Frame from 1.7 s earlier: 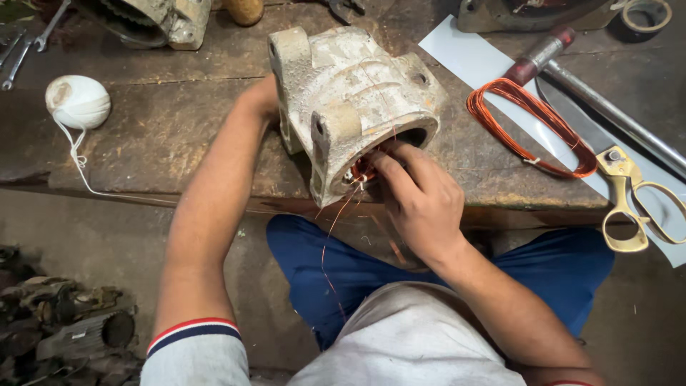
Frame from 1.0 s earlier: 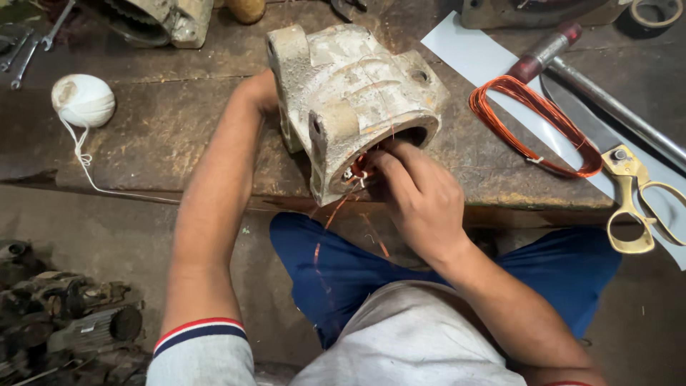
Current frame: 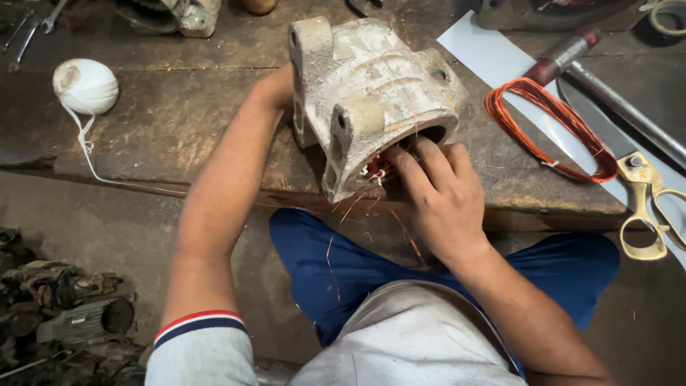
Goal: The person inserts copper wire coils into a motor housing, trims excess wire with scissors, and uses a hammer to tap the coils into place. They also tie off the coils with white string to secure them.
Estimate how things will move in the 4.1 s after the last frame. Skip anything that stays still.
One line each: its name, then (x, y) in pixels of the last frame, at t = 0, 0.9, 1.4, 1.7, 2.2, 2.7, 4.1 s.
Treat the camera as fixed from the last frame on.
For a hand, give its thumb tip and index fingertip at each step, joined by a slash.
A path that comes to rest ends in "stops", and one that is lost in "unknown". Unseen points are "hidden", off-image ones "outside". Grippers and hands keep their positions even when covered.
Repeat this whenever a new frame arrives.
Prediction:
cast metal motor housing: (370, 103) (368, 105) (350, 109) stops
brass-handled scissors: (636, 168) (636, 168) (636, 168) (636, 168) (621, 315) (515, 288) (559, 254)
long white insulation sheet: (563, 129) (563, 129) (563, 129) (563, 129) (582, 139) (578, 102) (576, 149)
left hand: (340, 73)/(351, 72) (331, 93)/(344, 74) (259, 191)/(252, 155) (497, 360)/(521, 353) (671, 272)/outside (589, 146)/(593, 119) (526, 211)/(532, 193)
right hand: (399, 185)/(392, 150) (379, 165)/(394, 158) (598, 231)/(614, 217) (622, 249)/(642, 245) (612, 357)/(588, 356) (510, 346)/(492, 321) (520, 288)/(525, 291)

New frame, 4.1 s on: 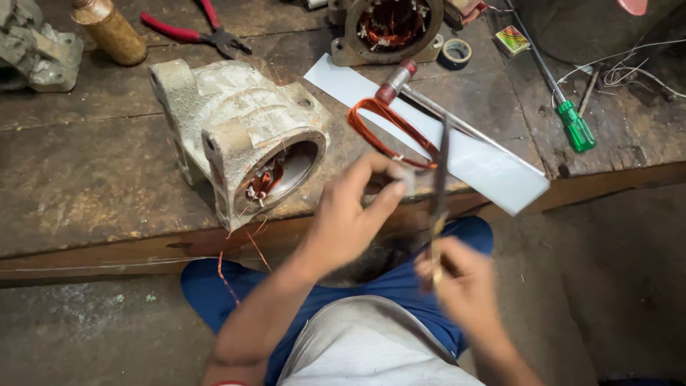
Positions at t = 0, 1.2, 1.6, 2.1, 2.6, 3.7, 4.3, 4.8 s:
brass-handled scissors: (437, 223) (476, 115) stops
small white insulation piece: (402, 180) (329, 265) (284, 191) (277, 181) hidden hidden hidden hidden
left hand: (400, 190)/(401, 177) (319, 254)/(313, 253) (299, 253)/(278, 237) (319, 257)/(300, 244) (328, 264)/(309, 248) (264, 284)/(250, 280) (242, 209)/(230, 188) (253, 204)/(245, 173)
right hand: (420, 258)/(425, 261) (339, 268)/(339, 255) (308, 205)/(307, 195) (290, 191)/(294, 185) (308, 207)/(290, 181) (318, 186)/(305, 161) (263, 206)/(271, 183) (268, 197)/(275, 179)

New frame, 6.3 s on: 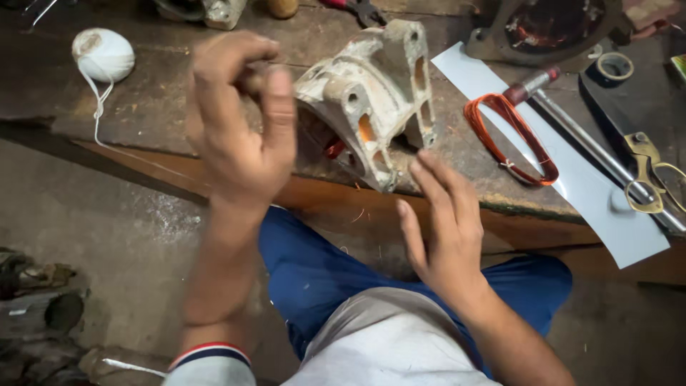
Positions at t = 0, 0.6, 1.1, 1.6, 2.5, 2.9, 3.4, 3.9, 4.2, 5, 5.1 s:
cast metal motor housing: (368, 105) (368, 105) (368, 105) (368, 105) (397, 86) (392, 86) (390, 88) (400, 86) (356, 77) (369, 90) (383, 122)
left hand: (299, 76)/(278, 31) (363, 164)/(348, 143) (392, 174)/(385, 178) (389, 170)/(393, 152) (415, 148)/(405, 142) (416, 144)/(406, 142) (418, 162)/(410, 139) (354, 140)/(335, 112) (293, 36)/(305, 5) (371, 175)/(345, 153) (355, 208)/(335, 180)
right hand: (402, 200)/(415, 164) (455, 154)/(459, 127) (435, 164)/(418, 144) (443, 172)/(425, 139) (438, 136)/(479, 86) (440, 125)/(472, 94) (435, 134)/(469, 88) (443, 161)/(465, 113) (378, 199)/(383, 153) (467, 169)/(475, 152) (467, 166)/(485, 137)

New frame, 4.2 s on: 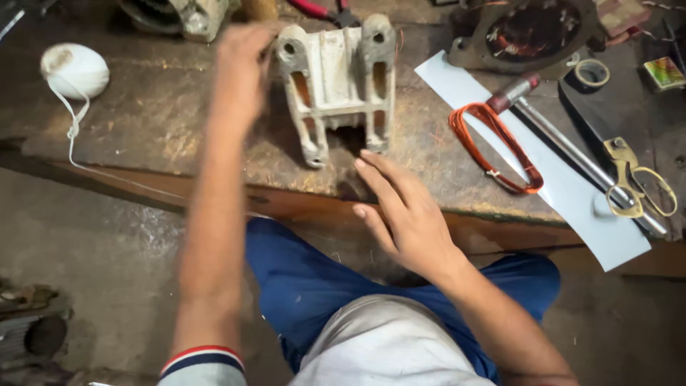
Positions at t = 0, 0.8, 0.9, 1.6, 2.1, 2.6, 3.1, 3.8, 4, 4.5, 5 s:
cast metal motor housing: (337, 88) (333, 115) (351, 143) (376, 106) (314, 112) (327, 116) (343, 114) (343, 111) (341, 112) (340, 112) (349, 106)
left hand: (273, 46)/(284, 16) (352, 189)/(326, 168) (337, 222)/(317, 194) (342, 140)/(340, 125) (253, 205)/(252, 163) (333, 204)/(310, 175) (304, 64)/(311, 45) (314, 117)/(332, 81) (318, 113)/(335, 91) (319, 83)/(337, 79) (184, 100)/(175, 77)
right hand: (361, 209)/(364, 164) (446, 178)/(453, 162) (446, 176)/(463, 148) (454, 96)/(446, 65) (374, 99)/(380, 48) (343, 129)/(326, 82) (382, 143)/(419, 79) (376, 137)/(422, 71) (375, 137)/(418, 73) (397, 118)/(419, 85) (544, 143)/(559, 134)

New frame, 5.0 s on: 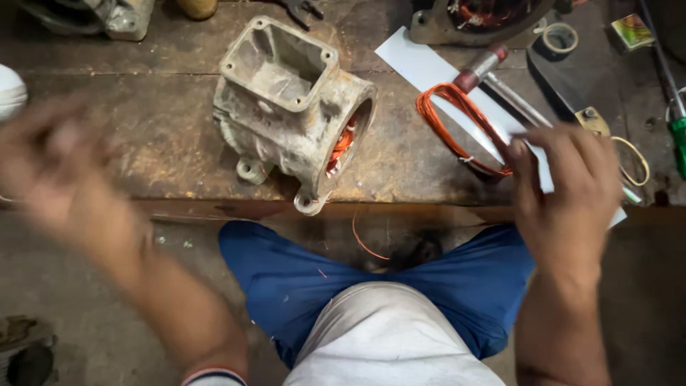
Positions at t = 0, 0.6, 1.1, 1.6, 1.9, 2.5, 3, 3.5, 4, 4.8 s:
copper wire coil: (467, 130) (473, 133) (511, 198) (642, 164) (495, 233) (449, 255) (442, 262) (430, 267) (450, 259) (444, 267)
left hand: (99, 148)/(81, 125) (418, 308)/(434, 304) (475, 280)/(459, 222) (423, 273)/(430, 264) (437, 286)/(434, 174) (371, 298)/(420, 204) (412, 262)/(447, 249) (421, 267)/(446, 241) (449, 289)/(450, 269) (444, 270)/(448, 269)
right hand: (503, 143)/(517, 133) (501, 172)/(513, 173) (589, 252)/(560, 257) (598, 237)/(596, 225) (544, 303)/(523, 289) (539, 239)/(515, 234) (530, 245)/(505, 248) (508, 249)/(484, 251) (510, 256)/(486, 255) (465, 267)/(475, 259)

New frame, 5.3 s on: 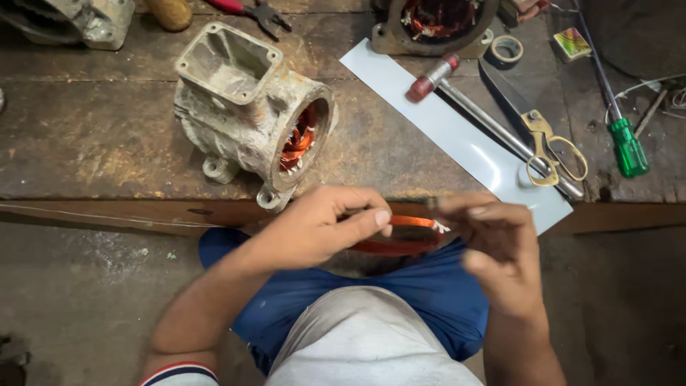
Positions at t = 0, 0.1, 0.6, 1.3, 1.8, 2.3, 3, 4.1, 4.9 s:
copper wire coil: (394, 234) (404, 239) (401, 249) (519, 221) (388, 258) (356, 216) (356, 191) (327, 132) (342, 127)
left hand: (383, 220)/(383, 234) (389, 225)/(387, 238) (397, 228)/(398, 245) (458, 320)/(459, 278) (353, 249)/(373, 226) (348, 231)/(343, 221) (335, 209)/(344, 210) (246, 115)/(257, 76) (270, 108)/(284, 88)
right hand: (463, 251)/(473, 226) (440, 242)/(446, 227) (454, 246)/(460, 240) (546, 289)/(556, 298) (434, 272)/(428, 246) (374, 268)/(346, 177) (354, 232)/(364, 218) (322, 152)/(332, 142) (329, 140)/(330, 127)

